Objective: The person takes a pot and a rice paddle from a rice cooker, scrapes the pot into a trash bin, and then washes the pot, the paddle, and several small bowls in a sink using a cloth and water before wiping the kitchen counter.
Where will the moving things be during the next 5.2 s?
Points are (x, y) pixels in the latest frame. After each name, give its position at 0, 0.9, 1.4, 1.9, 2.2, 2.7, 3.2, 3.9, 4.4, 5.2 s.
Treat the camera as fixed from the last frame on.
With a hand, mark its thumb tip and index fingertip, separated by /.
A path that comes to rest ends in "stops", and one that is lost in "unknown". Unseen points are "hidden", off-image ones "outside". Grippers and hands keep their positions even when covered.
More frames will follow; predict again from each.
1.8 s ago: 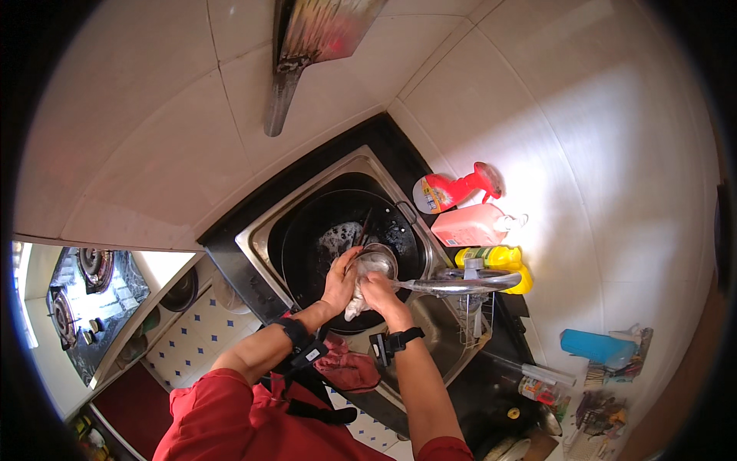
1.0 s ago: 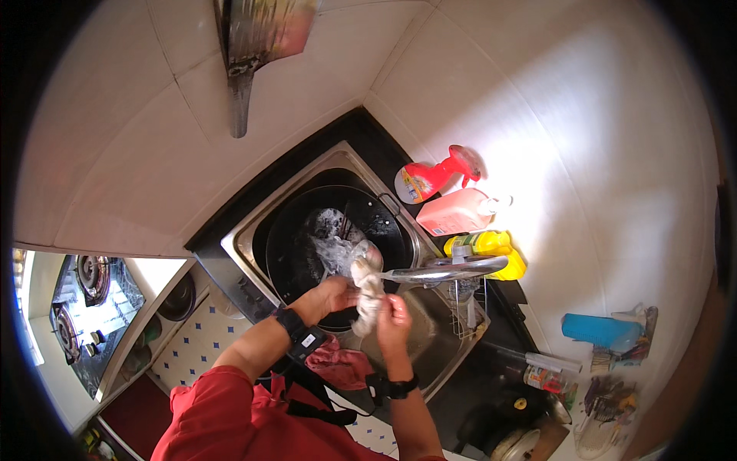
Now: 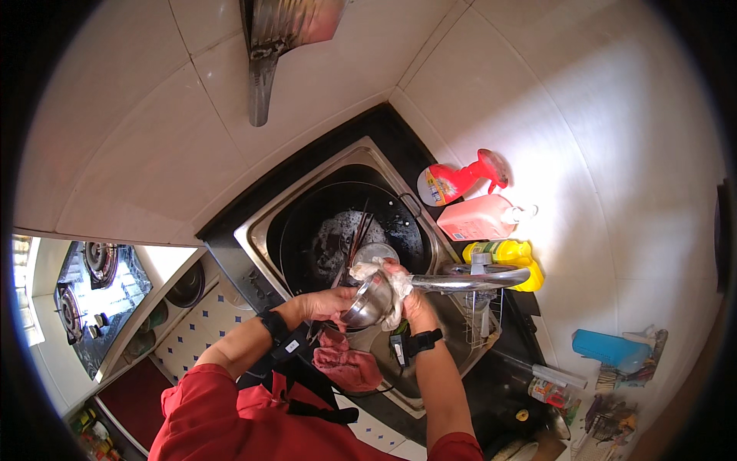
small steel bowl: (368, 301) (356, 283) (363, 308) (359, 258) (365, 257) (368, 263) (362, 260) (363, 242) (361, 256) (360, 251)
white dishcloth: (391, 287) (407, 280) (367, 293) (353, 291) (362, 257) (363, 259) (356, 253) (374, 255) (378, 247) (364, 272)
left hand: (362, 310)/(370, 303) (344, 277)/(340, 257) (353, 291)/(362, 275) (343, 255)/(349, 234) (353, 248)/(369, 229) (360, 246)/(373, 230) (352, 246)/(361, 226) (347, 239)/(345, 221) (352, 258)/(354, 244) (339, 256)/(341, 229)
right hand: (387, 266)/(377, 263) (415, 277)/(416, 276) (358, 285)/(358, 262) (360, 273)/(353, 275) (379, 251)/(389, 242) (376, 248)/(383, 248) (377, 252)/(380, 249) (373, 250)/(368, 252) (387, 255)/(394, 244) (366, 274)/(372, 271)

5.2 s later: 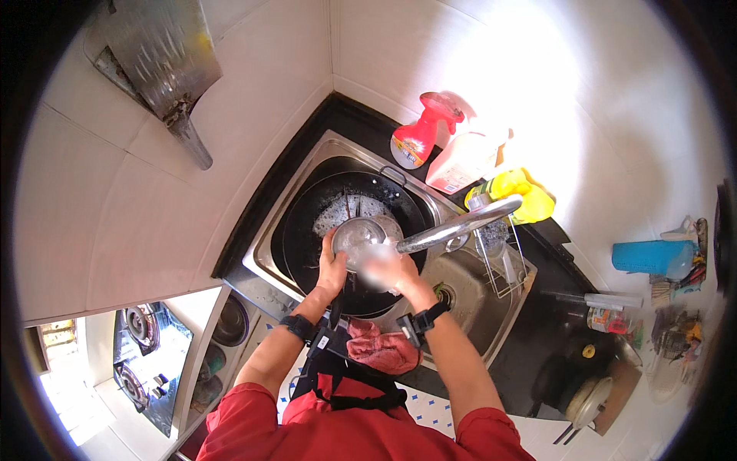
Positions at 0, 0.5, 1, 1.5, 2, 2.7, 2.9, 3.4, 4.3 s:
small steel bowl: (358, 243) (361, 255) (356, 253) (351, 267) (351, 261) (372, 259) (370, 257) (398, 262) (523, 339)
white dishcloth: (375, 260) (361, 234) (349, 280) (360, 242) (382, 272) (380, 260) (380, 258) (379, 249) (379, 249)
left hand: (340, 255)/(334, 230) (346, 244)/(345, 238) (337, 242)/(344, 234) (346, 262)/(351, 250) (346, 261)/(348, 262) (369, 271)/(373, 264) (362, 269)/(368, 261) (364, 260)/(363, 253) (359, 230)/(356, 218)
right hand: (369, 263)/(376, 258) (361, 240)/(362, 235) (341, 268)/(346, 269) (368, 235)/(377, 239) (384, 265)/(392, 260) (380, 279)/(401, 250) (375, 278)/(395, 247) (408, 276)/(420, 251) (512, 350)/(511, 351)

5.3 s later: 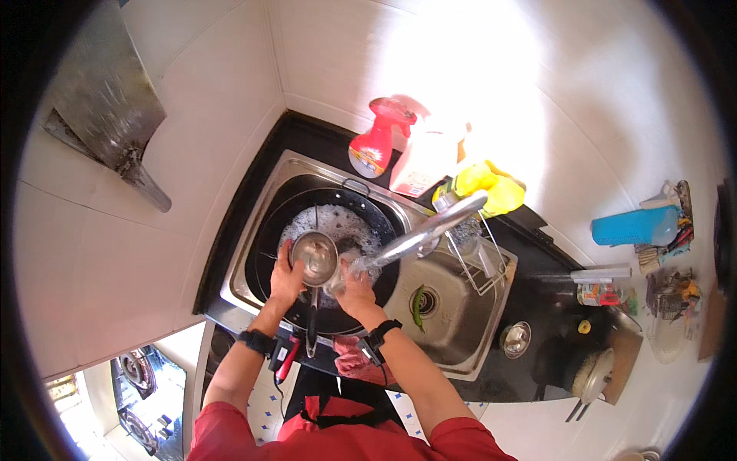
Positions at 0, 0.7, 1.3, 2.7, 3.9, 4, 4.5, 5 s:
small steel bowl: (313, 258) (320, 285) (327, 290) (328, 288) (334, 291) (338, 287) (341, 299) (314, 291)
white dishcloth: (343, 274) (345, 281) (332, 278) (348, 271) (341, 288) (351, 278) (317, 288) (337, 270)
left hand: (302, 264)/(292, 247) (315, 280)/(306, 271) (318, 277)/(320, 269) (330, 297)/(326, 264) (326, 288)/(323, 271) (330, 292)/(323, 272) (342, 299)/(343, 292) (314, 297)/(307, 272)
right hand: (341, 293)/(348, 264) (344, 289)/(346, 278) (331, 287)/(331, 270) (359, 276)/(362, 267) (337, 302)/(338, 300) (343, 287)/(348, 288) (320, 292)/(311, 281) (341, 270)/(343, 253)

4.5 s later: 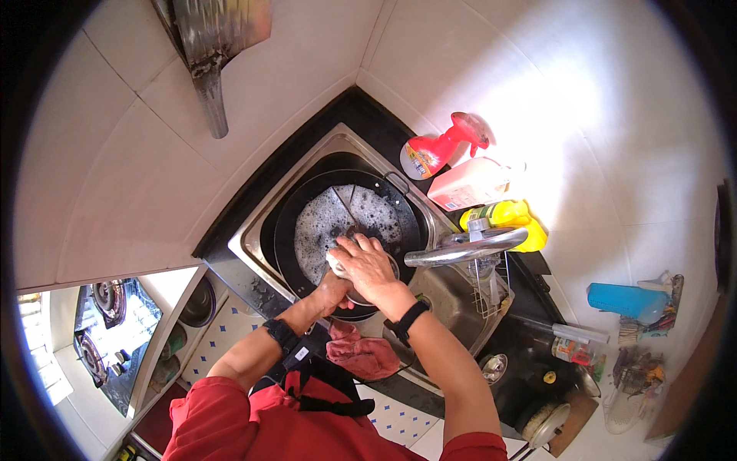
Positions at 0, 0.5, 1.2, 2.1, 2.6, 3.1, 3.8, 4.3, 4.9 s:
small steel bowl: (370, 278) (349, 263) (322, 239) (350, 265) (352, 271) (362, 276) stops
white dishcloth: (339, 260) (358, 249) (359, 260) (353, 251) (373, 258) (393, 275) (386, 260) hidden hidden
left hand: (358, 279)/(360, 272) (330, 269)/(332, 242) (306, 246)/(300, 233) (361, 269)/(369, 265) (349, 281)/(360, 261) (348, 269)/(348, 267) (337, 276)/(332, 263) (341, 285)/(335, 259) (338, 285)/(330, 259)
right hand: (343, 265)/(337, 251) (365, 250)/(373, 235) (363, 263)/(373, 245) (362, 241)/(368, 221) (377, 235)/(371, 221) (393, 256)/(387, 250) (371, 260)/(392, 259) (385, 266)/(395, 265) (378, 269)/(386, 262)

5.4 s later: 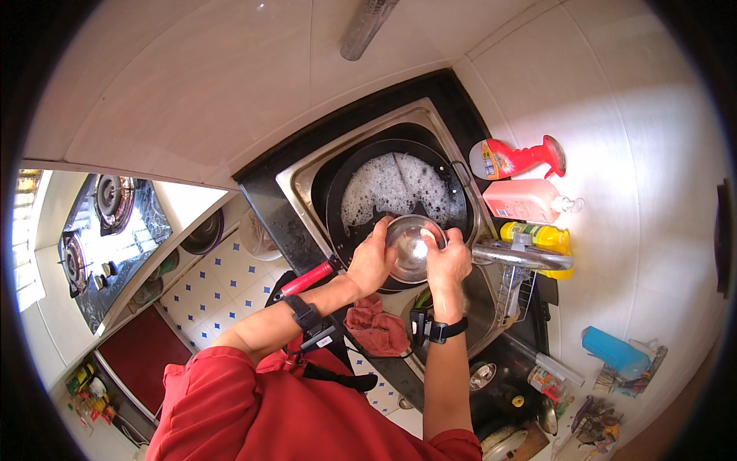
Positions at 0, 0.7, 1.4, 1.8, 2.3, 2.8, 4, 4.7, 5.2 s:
small steel bowl: (413, 248) (408, 246) (377, 200) (392, 194) (409, 227) (413, 230) (410, 235) (427, 237) (438, 284)
black-handled metal spatula: (416, 240) (416, 240) (416, 240) (416, 240) hidden hidden hidden hidden (384, 249)
left hand: (391, 249)/(389, 220) (387, 250)/(382, 219) (356, 202)/(350, 176) (382, 196)/(370, 172) (411, 221)/(404, 203) (389, 227)/(401, 208) (393, 226)/(388, 221) (414, 240)/(413, 217) (378, 260)/(386, 236)
right hand: (429, 236)/(444, 235) (430, 248)/(439, 226) (391, 245)/(397, 221) (421, 227)/(419, 222) (414, 224)/(410, 213) (389, 246)/(395, 244) (410, 262)/(443, 241) (422, 268)/(461, 243) (441, 299)/(455, 289)

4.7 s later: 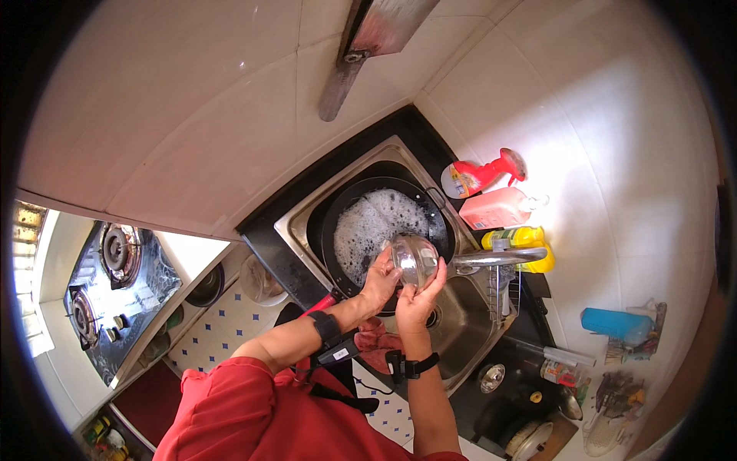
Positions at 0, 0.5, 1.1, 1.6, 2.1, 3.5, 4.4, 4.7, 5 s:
small steel bowl: (412, 262) (431, 301) (509, 370) stops
white dishcloth: hidden (401, 258) (401, 258) (401, 258) (398, 242) (404, 226) (407, 222) (387, 232) (389, 237)
bunch of dark chopsticks: hidden hidden hidden (408, 202) (396, 199) (396, 240) (399, 230) (376, 212) (376, 228)
black-handled metal spatula: hidden (374, 278) (348, 222) (341, 218) stops
left hand: (402, 267)/(399, 247) (375, 290)/(378, 268) (372, 232)/(364, 223) (410, 212)/(411, 218) (393, 217)/(389, 207) (364, 264)/(365, 256) (371, 253)/(370, 254) (353, 239)/(349, 240) (362, 243)/(360, 237)
right hand: (413, 288)/(442, 261) (436, 315)/(448, 303) (495, 377)/(493, 378) (466, 371)/(464, 368) (402, 262)/(413, 247) (401, 223)/(416, 215) (407, 214)/(422, 213) (389, 240)/(407, 222) (387, 240)/(406, 243)

